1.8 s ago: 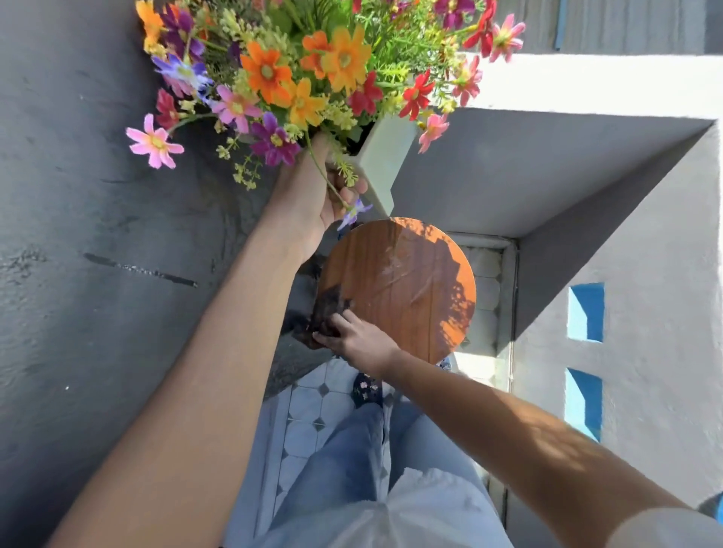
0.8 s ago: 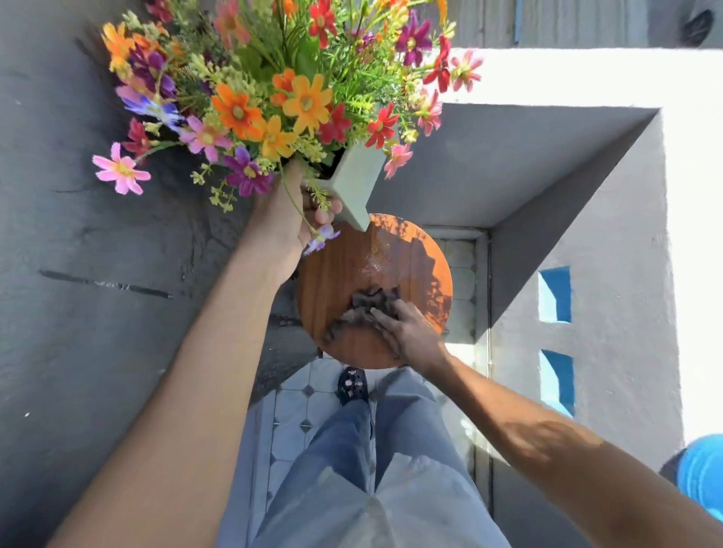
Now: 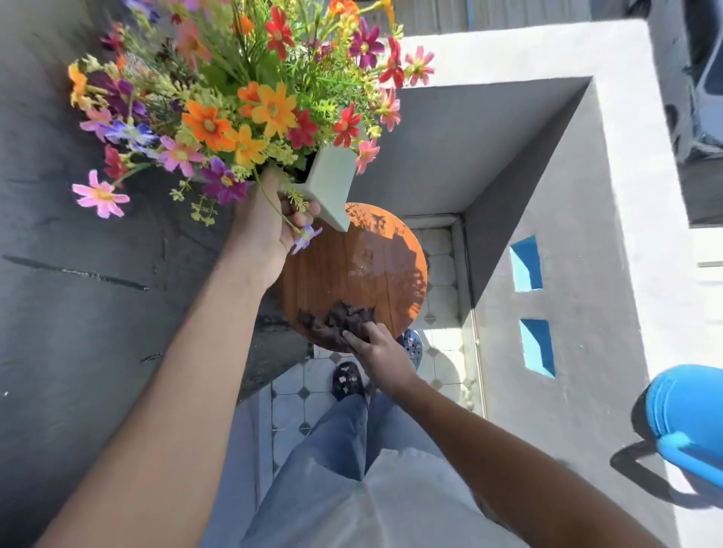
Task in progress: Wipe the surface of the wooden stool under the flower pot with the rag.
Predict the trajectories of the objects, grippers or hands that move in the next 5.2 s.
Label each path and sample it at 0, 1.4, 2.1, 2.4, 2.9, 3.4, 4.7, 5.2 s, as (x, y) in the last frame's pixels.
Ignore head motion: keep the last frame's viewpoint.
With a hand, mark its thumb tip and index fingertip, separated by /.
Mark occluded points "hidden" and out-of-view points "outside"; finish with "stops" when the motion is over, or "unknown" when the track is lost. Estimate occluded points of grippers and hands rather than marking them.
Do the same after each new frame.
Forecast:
white pot of colorful flowers: (265, 113) (250, 120) (240, 77) (246, 79) (240, 62) (241, 55) (270, 176) (311, 239)
brown rag: (339, 323) (385, 290) (365, 300) (373, 230) (356, 220) (291, 311) (361, 317) (394, 317)
left hand: (285, 182)/(306, 187) (272, 187)/(294, 189) (261, 145)/(276, 145) (264, 145)/(275, 142) (261, 123)/(284, 130) (258, 112)/(282, 119) (287, 243)/(306, 236) (328, 314)/(346, 299)
right hand: (355, 350)/(347, 332) (397, 307)/(379, 288) (371, 313)/(356, 299) (396, 254)/(386, 232) (362, 232)/(350, 214) (307, 318)/(288, 316) (370, 330)/(357, 319) (402, 339)/(392, 319)

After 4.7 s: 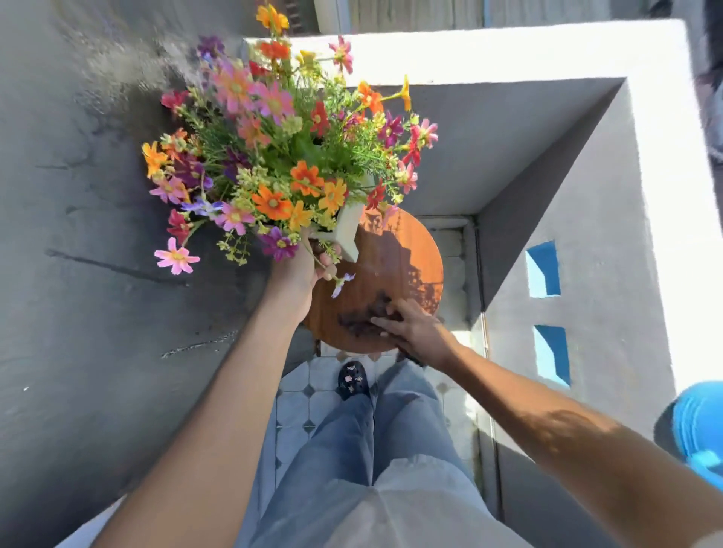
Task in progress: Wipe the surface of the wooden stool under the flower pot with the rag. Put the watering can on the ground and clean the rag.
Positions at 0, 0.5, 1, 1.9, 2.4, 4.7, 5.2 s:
white pot of colorful flowers: (294, 169) (331, 236) (369, 271) (369, 278) (369, 278) hidden hidden
brown rag: (375, 318) (408, 319) (458, 361) outside outside (448, 336) (445, 331)
blue plastic watering can: (700, 429) (700, 429) (700, 429) (700, 429) outside (456, 331) (456, 331)
left hand: (306, 239)/(327, 233) (344, 313)/(363, 298) (382, 329)/(400, 338) outside outside (450, 335)/(450, 331) (442, 323)/(441, 320)
right hand: (384, 331)/(371, 319) (416, 341)/(405, 321) (463, 351)/(466, 340) outside outside unknown

